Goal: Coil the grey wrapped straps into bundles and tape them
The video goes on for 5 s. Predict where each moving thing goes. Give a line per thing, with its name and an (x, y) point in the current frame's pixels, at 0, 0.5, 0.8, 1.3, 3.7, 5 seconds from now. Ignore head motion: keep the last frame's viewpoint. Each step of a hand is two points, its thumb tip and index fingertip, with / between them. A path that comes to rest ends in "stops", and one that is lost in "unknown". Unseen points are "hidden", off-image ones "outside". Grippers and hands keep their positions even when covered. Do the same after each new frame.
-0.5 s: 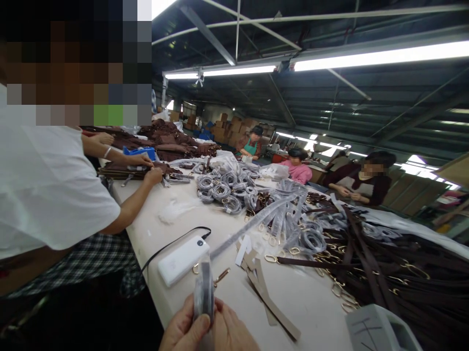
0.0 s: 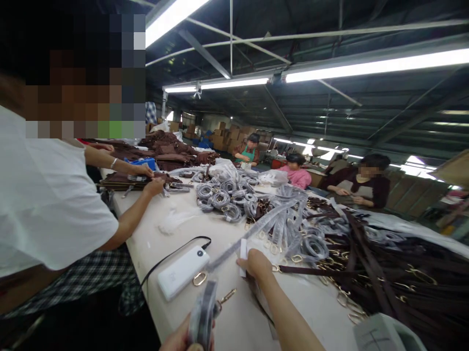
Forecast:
grey wrapped strap with gold clasps: hidden (198, 303) (206, 289) (253, 288) (306, 343) (276, 332)
white paper band: (243, 255) (247, 259) (244, 273) (283, 320) hidden outside
right hand: (241, 257)/(246, 256) (254, 258)/(254, 261) (262, 282)/(266, 291) outside/(307, 336) outside outside

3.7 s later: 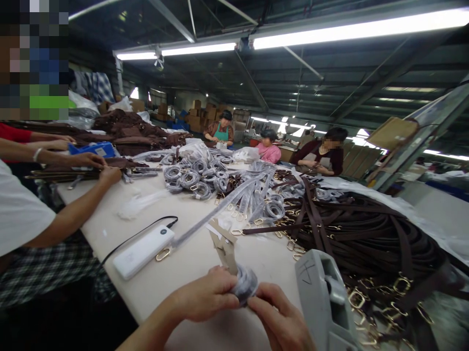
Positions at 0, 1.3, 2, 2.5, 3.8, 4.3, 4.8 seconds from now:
grey wrapped strap with gold clasps: (244, 285) (227, 283) (227, 281) (228, 280) (234, 304) (237, 309) (235, 308)
left hand: (248, 305)/(242, 308) (231, 318)/(240, 314) (231, 306)/(242, 301) (234, 301)/(243, 305) (236, 321)/(240, 307) (238, 311)/(237, 309) (239, 305)/(243, 307)
right hand: (253, 309)/(242, 307) (243, 306)/(237, 312) (240, 293)/(231, 291) (237, 304)/(231, 277) (246, 288)/(242, 294) (240, 285)/(238, 292) (242, 282)/(238, 294)

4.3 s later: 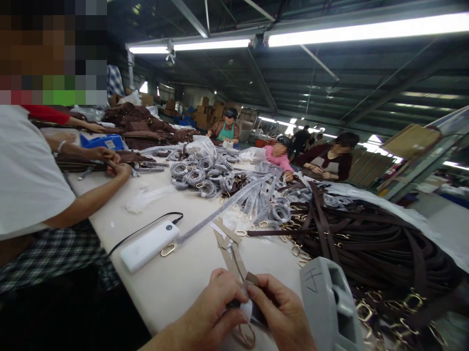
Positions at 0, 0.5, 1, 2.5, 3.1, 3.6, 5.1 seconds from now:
grey wrapped strap with gold clasps: (243, 312) (241, 311) (244, 315) (260, 289) (262, 286) (276, 305) (281, 302)
white paper band: (246, 307) (248, 305) (247, 299) (246, 289) (253, 281) (268, 297) (274, 311)
piece of clear tape: hidden hidden hidden (365, 336) outside outside hidden
left hand: (245, 314)/(244, 312) (245, 308)/(249, 310) (246, 302)/(250, 297) (255, 293)/(254, 290) (263, 285)/(261, 280) (278, 300)/(271, 302) (275, 322)/(284, 317)
right hand: (247, 288)/(243, 294) (249, 285)/(244, 296) (253, 293)/(247, 308) (367, 318)/(364, 336) outside outside (266, 308)/(265, 296)

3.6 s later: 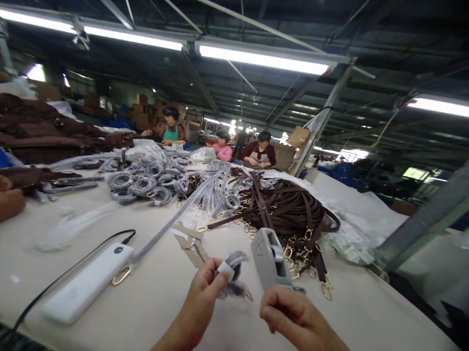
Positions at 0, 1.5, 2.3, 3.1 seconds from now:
grey wrapped strap with gold clasps: (232, 274) (236, 271) (235, 281) (237, 285)
white paper band: (226, 271) (233, 281) (236, 288) (240, 296)
left hand: (232, 269)/(229, 274) (234, 287)/(239, 280) (214, 281)/(232, 268) (226, 283)/(226, 288)
right hand: (260, 315)/(269, 333) (227, 281)/(226, 274) (240, 288)/(232, 283) (245, 293)/(235, 283)

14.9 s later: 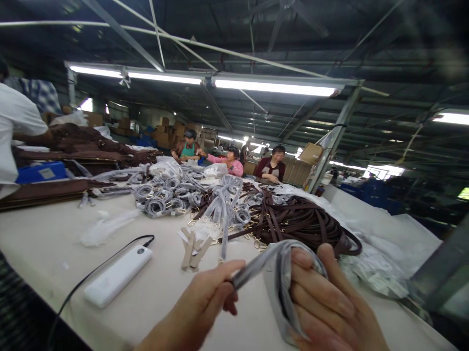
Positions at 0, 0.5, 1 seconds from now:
grey wrapped strap with gold clasps: (280, 278) (195, 182) (202, 196)
left hand: (233, 284)/(244, 266) (93, 216)/(117, 196) (152, 264)/(156, 278)
right hand: (315, 245)/(296, 269) (235, 148)/(213, 157) (206, 178)/(184, 186)

